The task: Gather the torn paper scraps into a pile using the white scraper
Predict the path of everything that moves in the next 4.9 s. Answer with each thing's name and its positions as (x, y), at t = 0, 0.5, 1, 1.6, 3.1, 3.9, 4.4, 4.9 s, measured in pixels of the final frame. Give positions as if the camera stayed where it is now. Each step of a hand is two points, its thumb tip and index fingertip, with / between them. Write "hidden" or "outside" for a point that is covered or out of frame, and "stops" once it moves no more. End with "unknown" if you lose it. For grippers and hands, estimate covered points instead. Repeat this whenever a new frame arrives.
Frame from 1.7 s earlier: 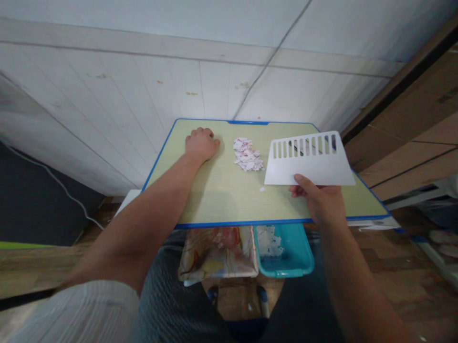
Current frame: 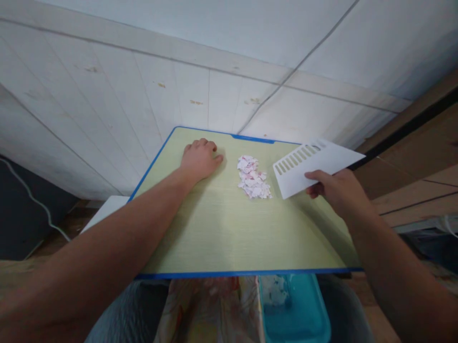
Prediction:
white slotted plastic scraper: (312, 167) (269, 167) (286, 156) (319, 195) (322, 222) (328, 196) (314, 192) (310, 200)
torn paper scrap: hidden (251, 206) (257, 212) (257, 212) (289, 274) hidden hidden hidden
torn paper scrap: hidden hidden hidden hidden hidden (259, 204) (261, 219) (267, 237)
left hand: (219, 157)/(216, 152) (213, 152)/(216, 150) (210, 149)/(214, 146) (212, 149)/(215, 148) stops
right hand: (303, 176)/(310, 180) (263, 176)/(268, 184) (267, 168)/(272, 179) (297, 210)/(301, 225) (316, 239)/(322, 232) (308, 209)/(318, 210) (298, 209)/(306, 221) unknown

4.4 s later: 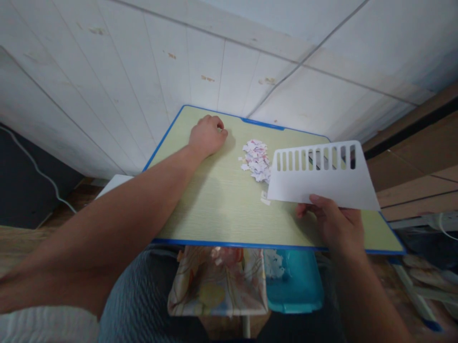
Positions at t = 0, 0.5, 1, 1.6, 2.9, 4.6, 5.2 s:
white slotted plastic scraper: (321, 176) (316, 184) (311, 191) (309, 195) (310, 189) hidden (320, 180)
torn paper scrap: (266, 200) (270, 216) (276, 235) hidden hidden hidden hidden

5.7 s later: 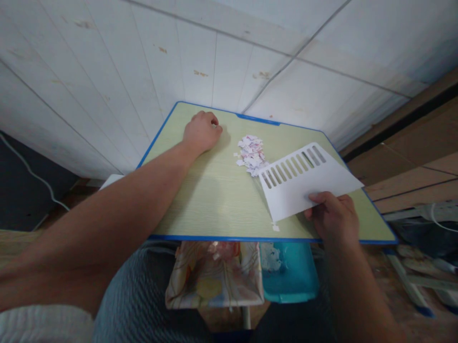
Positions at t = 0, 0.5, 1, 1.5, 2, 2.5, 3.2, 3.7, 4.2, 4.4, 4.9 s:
white slotted plastic scraper: (306, 182) (301, 186) (334, 143) (324, 147) (317, 151) (321, 159) (311, 194) (315, 182) (302, 160) (300, 167) (301, 176)
left hand: (216, 129)/(218, 127) (216, 129)/(219, 127) (218, 129)/(220, 126) (217, 128)/(219, 127) (217, 131)/(220, 127) (214, 127)/(216, 125) (188, 144)/(178, 134) (191, 150)/(184, 143) stops
right hand: (307, 195)/(313, 202) (307, 199)/(312, 204) (317, 169)/(328, 181) unknown

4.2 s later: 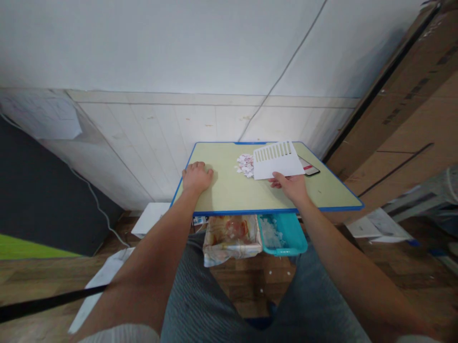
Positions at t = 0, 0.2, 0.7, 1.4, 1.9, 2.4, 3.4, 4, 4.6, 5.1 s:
white slotted plastic scraper: (277, 161) (276, 165) (276, 170) (267, 175) (260, 180) (282, 162) (254, 146) (252, 146) (248, 150) (250, 151)
left hand: (209, 170)/(203, 167) (209, 170)/(204, 167) (209, 170)/(204, 167) (210, 170)/(204, 167) (210, 170)/(204, 167) (208, 169)/(203, 166) (216, 156)/(217, 153) stops
right hand: (268, 172)/(273, 174) (268, 178)/(274, 181) (270, 182)/(274, 184) (263, 190)/(268, 193) (258, 193)/(263, 194) (272, 174)/(277, 173) (247, 157)/(252, 165) (245, 160)/(254, 170) (239, 163)/(250, 173) (243, 164)/(253, 173)

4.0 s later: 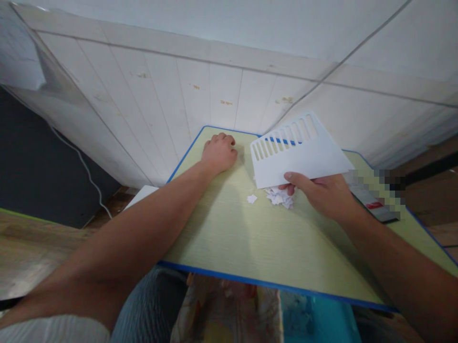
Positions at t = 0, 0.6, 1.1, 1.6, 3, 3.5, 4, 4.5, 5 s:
white slotted plastic scraper: (297, 152) (290, 160) (293, 161) (288, 160) (277, 195) (268, 202) (297, 160) (291, 167) (293, 207)
torn paper scrap: (252, 198) (252, 202) (260, 209) hidden hidden hidden hidden hidden hidden
torn paper scrap: hidden hidden hidden hidden hidden hidden (254, 208) (256, 211) (304, 270)
right hand: (279, 173)/(289, 193) (270, 179)/(283, 200) (274, 181)/(288, 200) (273, 181)/(287, 201) (272, 226)/(285, 231) (268, 239)/(285, 246) (275, 184)/(289, 202) (276, 186)/(291, 202) (306, 229)/(307, 228)

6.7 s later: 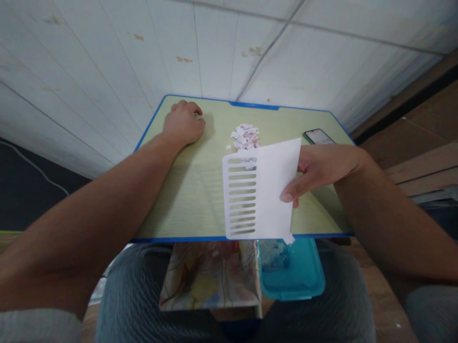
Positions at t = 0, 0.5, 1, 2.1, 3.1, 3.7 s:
white slotted plastic scraper: (260, 191) (259, 178) (293, 104) (319, 131) (351, 170) (321, 158)
right hand: (281, 203)/(275, 180) (272, 186)/(277, 167) (284, 125)/(288, 135) (297, 145)/(297, 156) (324, 179)/(322, 186) (298, 174)/(299, 187)

